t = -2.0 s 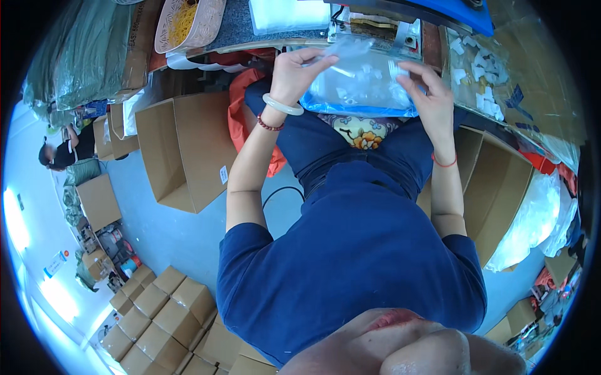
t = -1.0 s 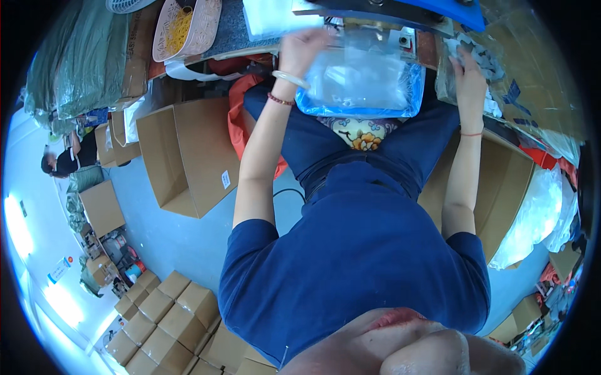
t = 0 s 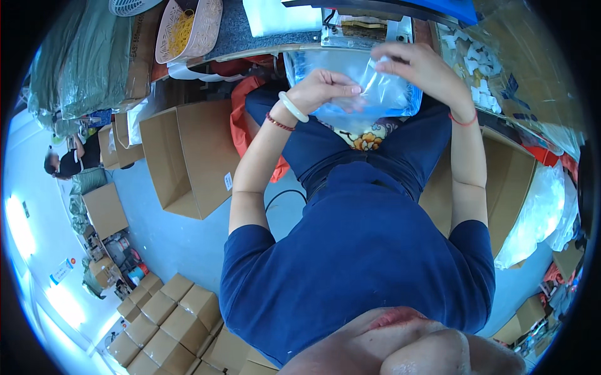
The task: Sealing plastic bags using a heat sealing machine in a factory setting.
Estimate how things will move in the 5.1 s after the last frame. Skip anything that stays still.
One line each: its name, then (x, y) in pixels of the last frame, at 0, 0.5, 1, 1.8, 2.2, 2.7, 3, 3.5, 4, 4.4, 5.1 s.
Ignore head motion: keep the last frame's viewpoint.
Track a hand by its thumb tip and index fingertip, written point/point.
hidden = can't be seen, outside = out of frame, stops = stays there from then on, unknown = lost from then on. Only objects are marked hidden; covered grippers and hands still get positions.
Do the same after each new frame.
clear plastic pouch: (372, 91) (364, 54) hidden hidden hidden hidden hidden hidden hidden hidden hidden
white plastic spout: (379, 64) (366, 29) hidden hidden hidden hidden hidden hidden hidden hidden hidden
clear plastic pouch: hidden hidden (327, 45) (366, 58) (365, 47) hidden hidden hidden hidden hidden hidden
white plastic spout: hidden (456, 38) (377, 59) (368, 31) (369, 34) (370, 38) hidden hidden hidden hidden hidden
clear plastic pouch: hidden hidden hidden hidden (292, 36) (343, 63) (365, 86) (366, 57) (365, 48) hidden hidden
white plastic spout: hidden hidden hidden hidden (467, 50) (378, 55) (377, 63) (367, 28) (367, 27) (368, 25) hidden
clear plastic pouch: hidden hidden hidden hidden hidden hidden hidden hidden (296, 33) (343, 58) (367, 54)
white plastic spout: hidden hidden hidden hidden hidden hidden hidden hidden (461, 56) (392, 56) (368, 29)
left hand: (358, 93)/(363, 94) (322, 34)/(318, 29) (308, 59)/(306, 52) (358, 51)/(365, 51) (297, 49)/(294, 37) (334, 71)/(332, 63) (355, 86)/(360, 87) (355, 49)/(362, 48) (314, 49)/(311, 30) (326, 63)/(322, 58) (362, 44)/(371, 44)
right hand: (382, 68)/(379, 58) (453, 44)/(457, 38) (378, 72)/(379, 56) (467, 66)/(467, 55) (462, 54)/(468, 41) (384, 70)/(384, 53) (382, 65)/(383, 55) (454, 47)/(458, 39) (462, 52)/(466, 44) (396, 69)/(395, 53) (455, 47)/(459, 39)

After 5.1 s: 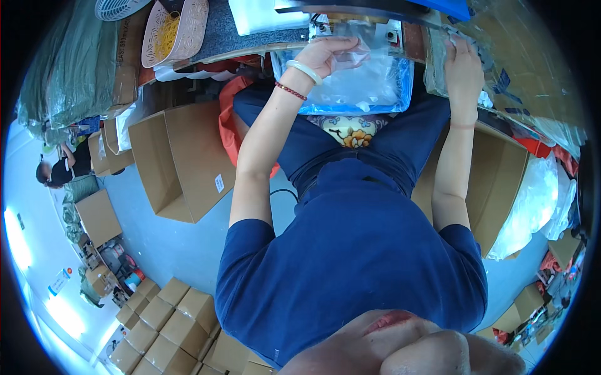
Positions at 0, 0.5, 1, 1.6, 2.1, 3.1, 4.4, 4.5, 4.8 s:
clear plastic pouch: hidden (276, 31) (323, 50) (356, 86) (356, 65) hidden hidden hidden hidden
white plastic spout: hidden hidden (414, 61) (368, 61) hidden hidden hidden hidden hidden
clear plastic pouch: hidden hidden hidden hidden hidden hidden (272, 20) (273, 21) (285, 44)
left hand: (351, 42)/(359, 41) (292, 45)/(289, 29) (306, 59)/(302, 53) (348, 87)/(355, 88) (336, 53)/(346, 54) (331, 124)/(328, 112) (281, 15)/(263, 1) (287, 20)/(270, 4) (298, 60)/(290, 40)
right hand: (445, 42)/(449, 35) (442, 50)/(440, 33) (415, 64)/(415, 50) (375, 59)/(372, 44) (428, 67)/(428, 61) (351, 91)/(350, 77) (443, 47)/(444, 36) (444, 48)/(446, 38) (452, 53)/(455, 44)

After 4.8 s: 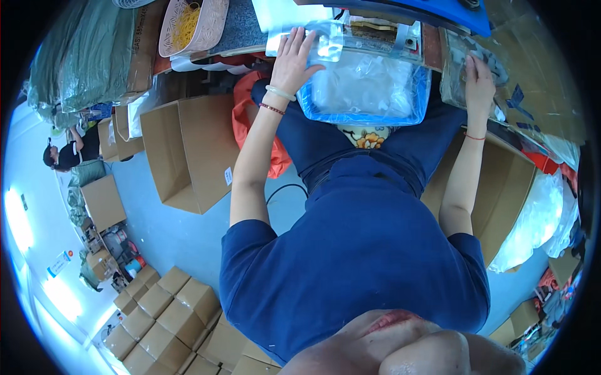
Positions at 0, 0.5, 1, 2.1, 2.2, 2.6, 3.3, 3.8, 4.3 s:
clear plastic pouch: (305, 43) (338, 48) (366, 86) (372, 58) (372, 58) (379, 56) hidden hidden hidden
white plastic spout: (469, 59) (426, 73) (389, 67) (377, 32) (377, 30) hidden hidden hidden hidden
clear plastic pouch: hidden hidden hidden hidden hidden (297, 16) (331, 48) (372, 90) (372, 54)
white plastic spout: hidden hidden hidden hidden hidden hidden (400, 71) (387, 64) (375, 26)
left hand: (317, 59)/(311, 39) (325, 58)/(322, 51) (364, 84)/(367, 82) (370, 47)/(380, 47) (359, 44)/(365, 42) (299, 17)/(296, 3) (319, 58)/(315, 52) (363, 85)/(366, 85) (363, 53)/(367, 54)
right hand: (469, 64)/(472, 55) (431, 76)/(431, 60) (395, 69)/(391, 55) (460, 63)/(457, 47) (458, 61)/(455, 45) (459, 57)/(456, 44) (405, 75)/(405, 60) (389, 64)/(387, 51) (462, 50)/(465, 44)

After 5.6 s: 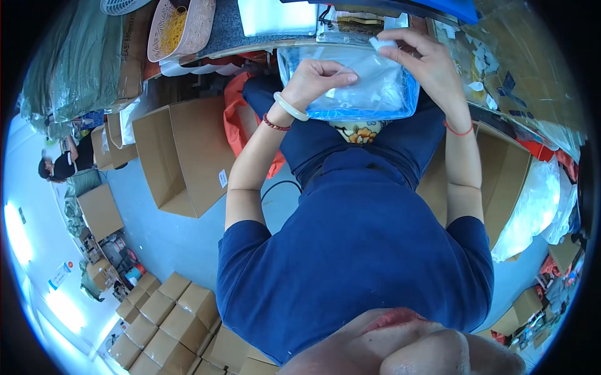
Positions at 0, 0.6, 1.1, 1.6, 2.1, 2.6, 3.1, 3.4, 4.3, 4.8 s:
clear plastic pouch: (362, 80) (367, 66) (360, 47) (360, 47) hidden hidden hidden hidden hidden hidden
clear plastic pouch: hidden hidden hidden (286, 39) (331, 53) (362, 60) (360, 43) (360, 43) hidden hidden
white plastic spout: hidden hidden hidden (456, 46) (383, 48) (369, 26) hidden hidden hidden hidden
clear plastic pouch: hidden hidden hidden hidden hidden hidden hidden (277, 43) (361, 48) (359, 43)
white plastic spout: hidden hidden hidden hidden hidden hidden hidden (454, 46) (362, 22) (362, 31)
left hand: (354, 81)/(356, 81) (355, 66)/(362, 67) (319, 36)/(316, 31) (309, 46)/(301, 31) (331, 60)/(329, 54) (353, 53)/(361, 55) (311, 22)/(303, 10) (292, 48)/(292, 41) (356, 40)/(364, 43) (304, 41)/(296, 21)
right hand: (385, 58)/(383, 44) (398, 43)/(397, 28) (445, 39)/(450, 28) (453, 46)/(456, 36) (385, 65)/(386, 49) (408, 38)/(409, 23) (445, 36)/(446, 23) (450, 54)/(452, 40) (443, 37)/(450, 32) (453, 46)/(457, 37)

